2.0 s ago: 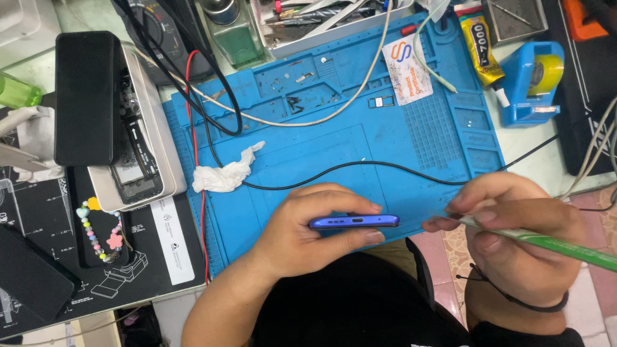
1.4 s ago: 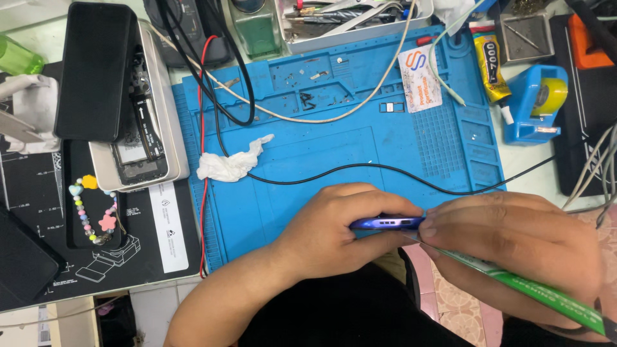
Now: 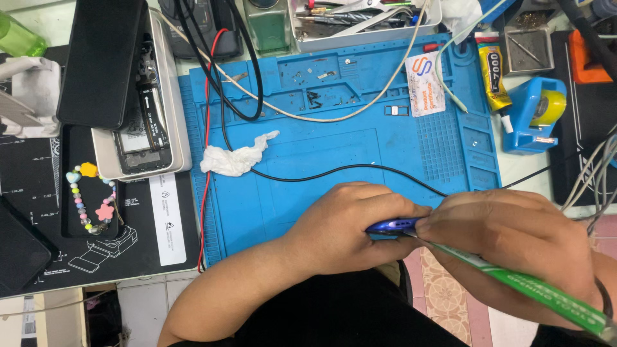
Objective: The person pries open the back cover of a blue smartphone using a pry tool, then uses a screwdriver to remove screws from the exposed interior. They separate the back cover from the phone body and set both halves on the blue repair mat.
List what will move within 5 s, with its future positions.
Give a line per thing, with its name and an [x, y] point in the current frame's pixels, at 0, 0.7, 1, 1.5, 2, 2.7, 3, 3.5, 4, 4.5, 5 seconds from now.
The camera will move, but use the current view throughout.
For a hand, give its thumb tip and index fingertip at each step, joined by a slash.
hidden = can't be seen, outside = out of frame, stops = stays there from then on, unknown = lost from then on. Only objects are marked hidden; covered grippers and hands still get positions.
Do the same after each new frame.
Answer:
smartphone body: [393, 229] [394, 224] [375, 220] [371, 222] [374, 221] [379, 220] [374, 228] [347, 229] [328, 231] [308, 235] [303, 238]
blue phone back cover: [393, 225] [394, 219] [377, 216] [372, 218] [374, 218] [379, 219] [376, 226] [349, 223] [328, 228] [304, 232] [300, 237]
green and white pry tool: [521, 281] [541, 238] [505, 264] [481, 180] [478, 162] stops
left hand: [411, 251]/[422, 219] [401, 245]/[402, 221] [362, 231]/[358, 214] [358, 231]/[349, 221] [342, 223]/[347, 221] [351, 220]/[359, 218] [354, 226]/[359, 225] [327, 240]/[333, 224] [326, 240]/[326, 226] [312, 241]/[307, 222] [314, 245]/[311, 227]
right hand: [429, 254]/[434, 227] [441, 243]/[446, 223] [416, 238]/[432, 226] [474, 216]/[482, 200] [437, 223]/[431, 204] [416, 235]/[389, 211] [413, 244]/[405, 230] [409, 240]/[399, 234] [375, 241]/[369, 237] [369, 246]/[356, 237] [363, 252]/[356, 241]

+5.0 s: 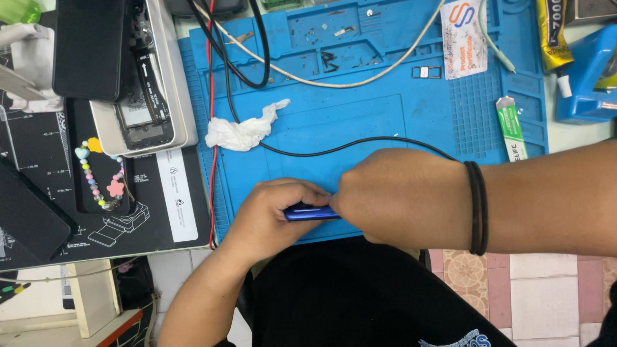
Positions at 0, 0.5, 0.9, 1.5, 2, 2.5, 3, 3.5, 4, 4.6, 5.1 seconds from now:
smartphone body: [316, 214] [331, 186] [321, 155] [333, 155] [347, 155] [355, 158] [355, 158] [348, 153] [309, 137] [309, 143] [324, 141]
blue phone back cover: [313, 213] [332, 169] [339, 152] [366, 154] [385, 153] [395, 159] [392, 164] [381, 163] [330, 138] [332, 141] [359, 125]
left hand: [328, 220]/[325, 202] [313, 181]/[272, 134] [332, 165]/[306, 114] [373, 205]/[294, 106] [374, 212]/[304, 108] [368, 220]/[317, 105] [360, 222]/[324, 106] [350, 218]/[322, 102] [342, 183]/[287, 87] [346, 189]/[283, 88] [353, 193]/[278, 113]
right hand: [380, 230]/[373, 218] [382, 206]/[369, 182] [365, 203]/[358, 168] [375, 182]/[376, 154] [384, 185]/[387, 167] [393, 186]/[393, 106] [411, 147]/[401, 117] [402, 146]/[398, 115] [355, 221]/[344, 171] [349, 223]/[347, 182] [336, 226]/[376, 142]

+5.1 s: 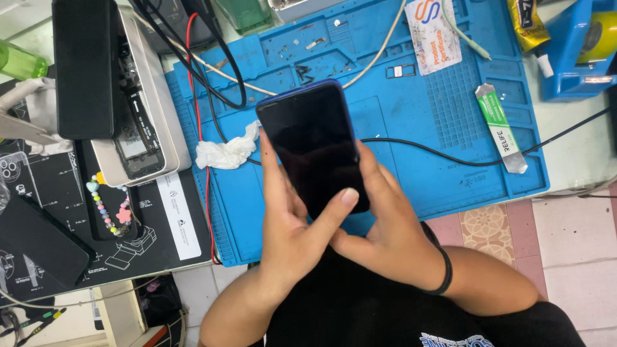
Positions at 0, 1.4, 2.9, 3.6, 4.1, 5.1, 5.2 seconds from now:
smartphone body: [313, 149] [358, 162] [347, 173] [353, 184] [363, 183] [362, 175] [362, 176]
blue phone back cover: [345, 130] [350, 157] [337, 173] [340, 185] [351, 182] [348, 176] [348, 177]
left hand: [346, 197]/[267, 128] [368, 250]/[346, 174] [364, 203]/[329, 136] [351, 194]/[330, 139] [375, 207]/[330, 139] [369, 189]/[329, 136] [370, 189]/[330, 134]
right hand: [337, 230]/[362, 145] [358, 233]/[359, 128] [360, 246]/[354, 144] [362, 243]/[358, 149] [375, 232]/[358, 157] [356, 228]/[347, 149] [361, 230]/[349, 153]

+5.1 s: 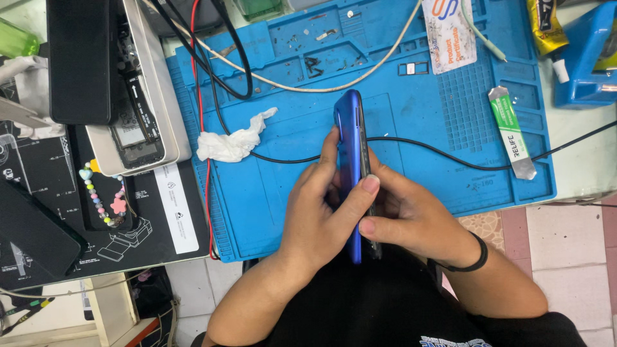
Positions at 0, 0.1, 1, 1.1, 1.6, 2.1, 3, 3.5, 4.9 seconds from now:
smartphone body: [365, 173] [365, 175] [379, 171] [381, 168] [390, 176] [397, 183] [388, 201] stops
blue phone back cover: [351, 173] [351, 175] [338, 179] [338, 181] [333, 191] [336, 199] [338, 194] [343, 197] [337, 195]
left hand: [373, 189]/[334, 131] [374, 189]/[335, 130] [350, 189]/[340, 138] [347, 191]/[342, 142] [339, 203]/[343, 163] [348, 217]/[339, 170] [359, 222]/[329, 161] [364, 230]/[324, 161] [361, 227]/[321, 158]
right hand: [357, 227]/[350, 146] [363, 229]/[353, 150] [391, 216]/[368, 157] [400, 215]/[372, 157] [410, 205]/[386, 174] [410, 211]/[395, 185] [384, 167]/[385, 152] [350, 163]/[342, 148] [339, 161]/[340, 157]

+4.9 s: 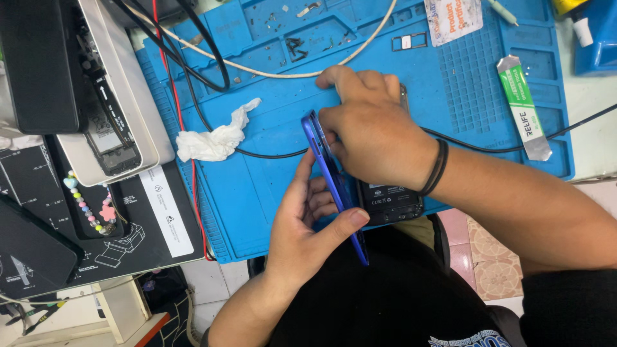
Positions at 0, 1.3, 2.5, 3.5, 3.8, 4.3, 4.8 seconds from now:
smartphone body: [389, 193] [389, 193] [389, 193] [383, 155] [388, 157] [391, 156] [397, 162]
blue phone back cover: [335, 185] [345, 182] [338, 184] [348, 184] [352, 184] [339, 193] [327, 197]
left hand: [362, 218]/[317, 146] [372, 214]/[337, 139] [363, 218]/[337, 145] [372, 215]/[333, 143] [374, 213]/[333, 143] [361, 224]/[328, 151] [344, 223]/[321, 160]
right hand: [336, 148]/[336, 143] [344, 143]/[338, 118] [340, 148]/[334, 116] [395, 175]/[426, 134] [402, 178]/[410, 149] [414, 156]/[400, 135] [411, 151]/[388, 134]

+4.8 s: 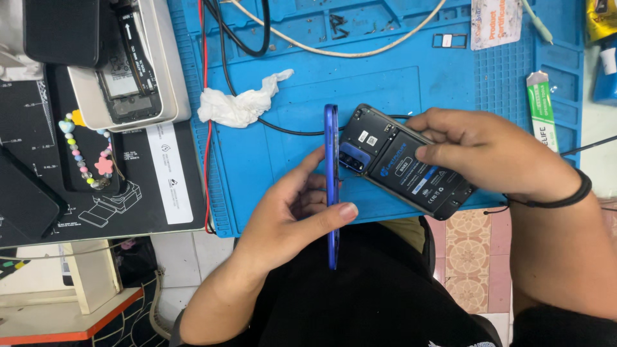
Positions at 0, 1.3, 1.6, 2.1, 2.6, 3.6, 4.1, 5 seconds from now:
smartphone body: [407, 162] [367, 168] [369, 167] [387, 165] [387, 165] [383, 165] [404, 171] [398, 149]
blue phone back cover: [332, 186] [315, 208] [312, 206] [297, 207] [305, 201] [309, 195] [334, 195] [334, 171]
thin black cable: [397, 117] [397, 117] [397, 117] [411, 125] [400, 117] [400, 117] [400, 117] [411, 67]
left hand: [347, 214]/[330, 149] [330, 241]/[318, 174] [325, 241]/[314, 177] [307, 231]/[303, 180] [313, 214]/[307, 167] [306, 210]/[314, 169] [326, 211]/[341, 179] [340, 208]/[297, 158]
right hand: [420, 154]/[397, 135] [384, 186]/[357, 164] [386, 191]/[355, 166] [462, 163]/[484, 160] [401, 209]/[407, 196] [393, 205]/[392, 132] [388, 206]/[437, 159] [447, 89]/[453, 81]

